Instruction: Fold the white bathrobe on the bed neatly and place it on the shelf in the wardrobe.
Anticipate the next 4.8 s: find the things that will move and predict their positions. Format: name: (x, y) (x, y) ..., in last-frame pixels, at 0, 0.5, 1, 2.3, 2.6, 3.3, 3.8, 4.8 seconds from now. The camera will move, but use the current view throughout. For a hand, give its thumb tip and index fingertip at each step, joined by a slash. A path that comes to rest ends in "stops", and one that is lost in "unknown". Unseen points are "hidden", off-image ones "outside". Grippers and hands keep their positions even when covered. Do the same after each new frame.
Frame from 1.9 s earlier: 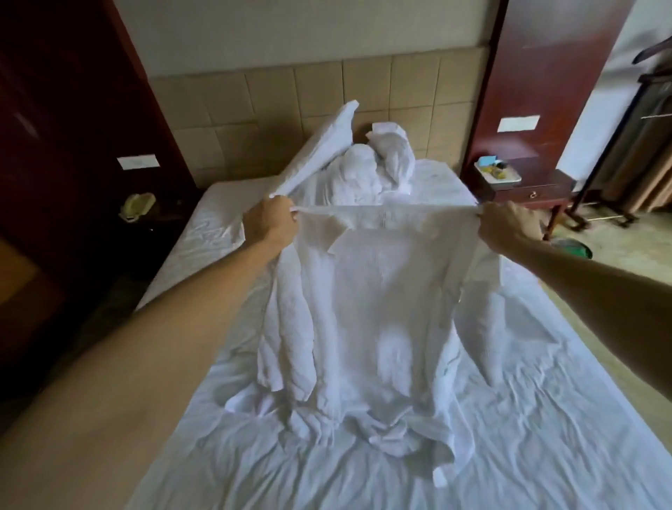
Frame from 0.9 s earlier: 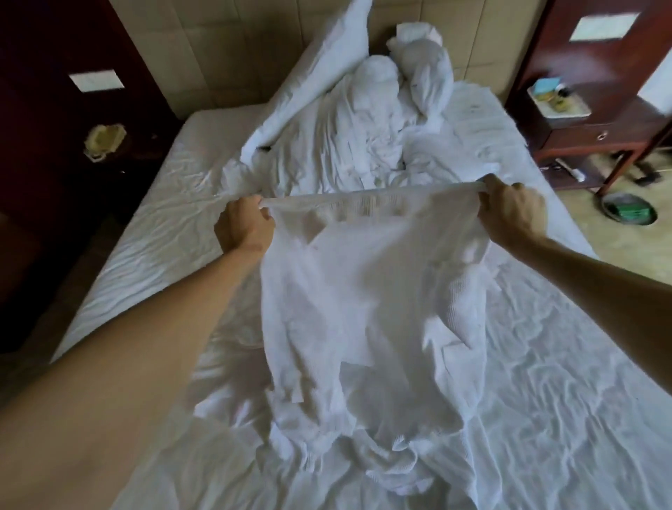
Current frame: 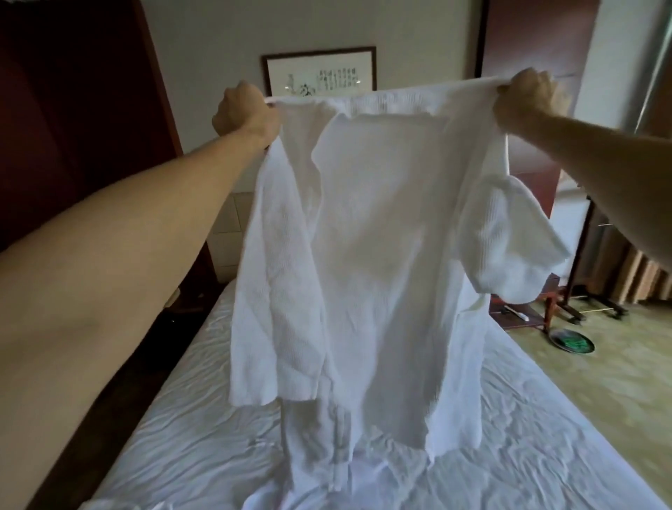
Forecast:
white waffle bathrobe: (373, 284) (392, 319) (393, 356) (393, 432) (388, 432) (378, 443) (380, 439) (383, 437)
left hand: (267, 105)/(257, 105) (302, 155)/(296, 160) (336, 253)/(339, 256) (344, 498)/(347, 492) (337, 483)/(333, 478) (331, 408)/(315, 420) (340, 413)/(332, 414) (344, 404)/(338, 407)

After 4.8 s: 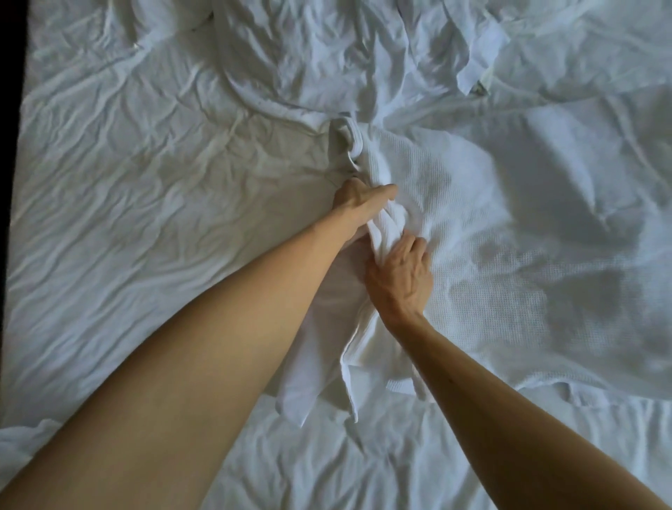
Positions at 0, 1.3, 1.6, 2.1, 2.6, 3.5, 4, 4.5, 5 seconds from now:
white waffle bathrobe: (504, 258) (660, 271) (660, 271) (653, 255) outside (664, 365) (640, 364) (439, 475) outside
left hand: (391, 191)/(379, 199) outside (592, 99)/(504, 123) (591, 95)/(555, 112) outside outside/(543, 297) outside/(608, 329) outside/(353, 468) outside
right hand: (375, 254)/(405, 234) outside outside outside outside outside outside (478, 498)/(453, 457) outside

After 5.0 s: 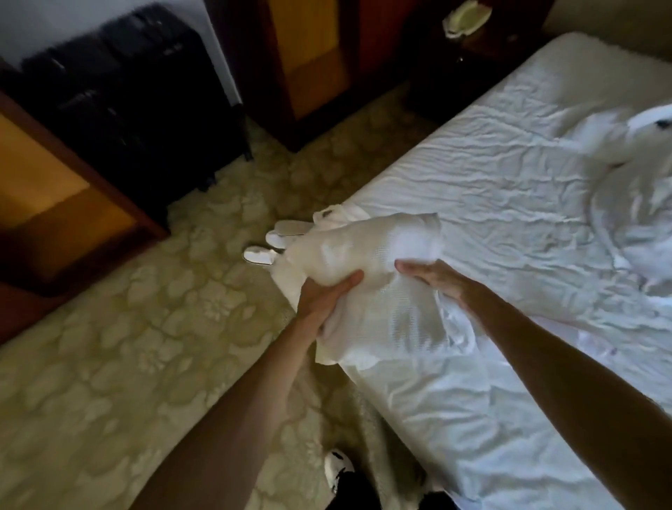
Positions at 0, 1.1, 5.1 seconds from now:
white waffle bathrobe: (378, 289) (348, 246) hidden
left hand: (363, 272)/(337, 270) (325, 233)/(299, 262) unknown
right hand: (396, 269)/(394, 272) (344, 220)/(359, 213) unknown

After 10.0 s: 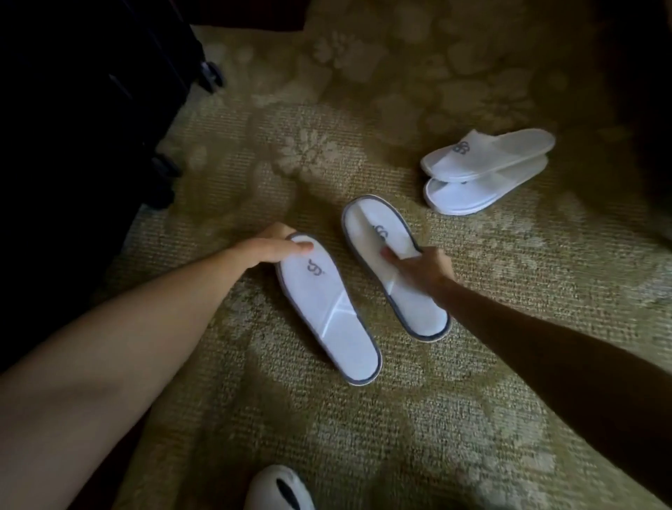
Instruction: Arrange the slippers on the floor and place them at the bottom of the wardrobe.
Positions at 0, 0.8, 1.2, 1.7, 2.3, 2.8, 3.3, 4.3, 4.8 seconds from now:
white slipper with grey trim: (329, 309) (335, 332) (335, 332) (335, 332) (335, 332) (335, 332) (335, 332) (335, 332) (350, 380)
white slipper with grey trim: (396, 268) (396, 280) (396, 280) (396, 280) (396, 280) (396, 280) (396, 280) (396, 280) (356, 237)
all-white slipper with flower logo: (487, 154) (487, 154) (476, 162) (485, 178) (464, 294) (469, 292) (528, 285) (389, 276) (383, 281)
all-white slipper with flower logo: (485, 187) (485, 187) (472, 200) (470, 208) (430, 270) (433, 270) (444, 290) (325, 306) (333, 303)
left hand: (314, 248)/(309, 251) (375, 188)/(346, 182) (464, 188)/(432, 195) (442, 197)/(436, 199) (443, 217)/(446, 224) (438, 221)/(415, 220) (422, 216)/(416, 216) (279, 248)/(274, 250) (318, 269)/(302, 284)
right hand: (381, 247)/(402, 261) (450, 212)/(482, 200) (473, 159)/(505, 135) (453, 161)/(484, 145) (473, 266)/(506, 273) (506, 261)/(509, 273) (539, 240)/(546, 267) (372, 242)/(395, 247) (368, 268)/(401, 264)

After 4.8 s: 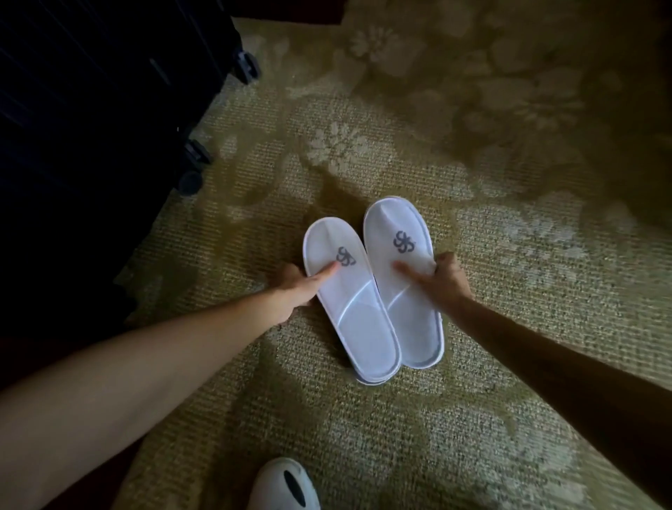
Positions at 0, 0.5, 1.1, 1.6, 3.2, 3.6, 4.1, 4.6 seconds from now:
white slipper with grey trim: (365, 380) (346, 463) hidden hidden outside outside stops
white slipper with grey trim: (383, 231) (320, 149) hidden hidden outside outside stops
all-white slipper with flower logo: (405, 282) (405, 251) hidden hidden outside outside outside outside
all-white slipper with flower logo: (353, 299) (293, 285) hidden hidden outside outside outside outside
left hand: (340, 262)/(322, 278) (280, 257)/(278, 274) unknown
right hand: (392, 266)/(427, 265) (371, 225)/(392, 251) unknown

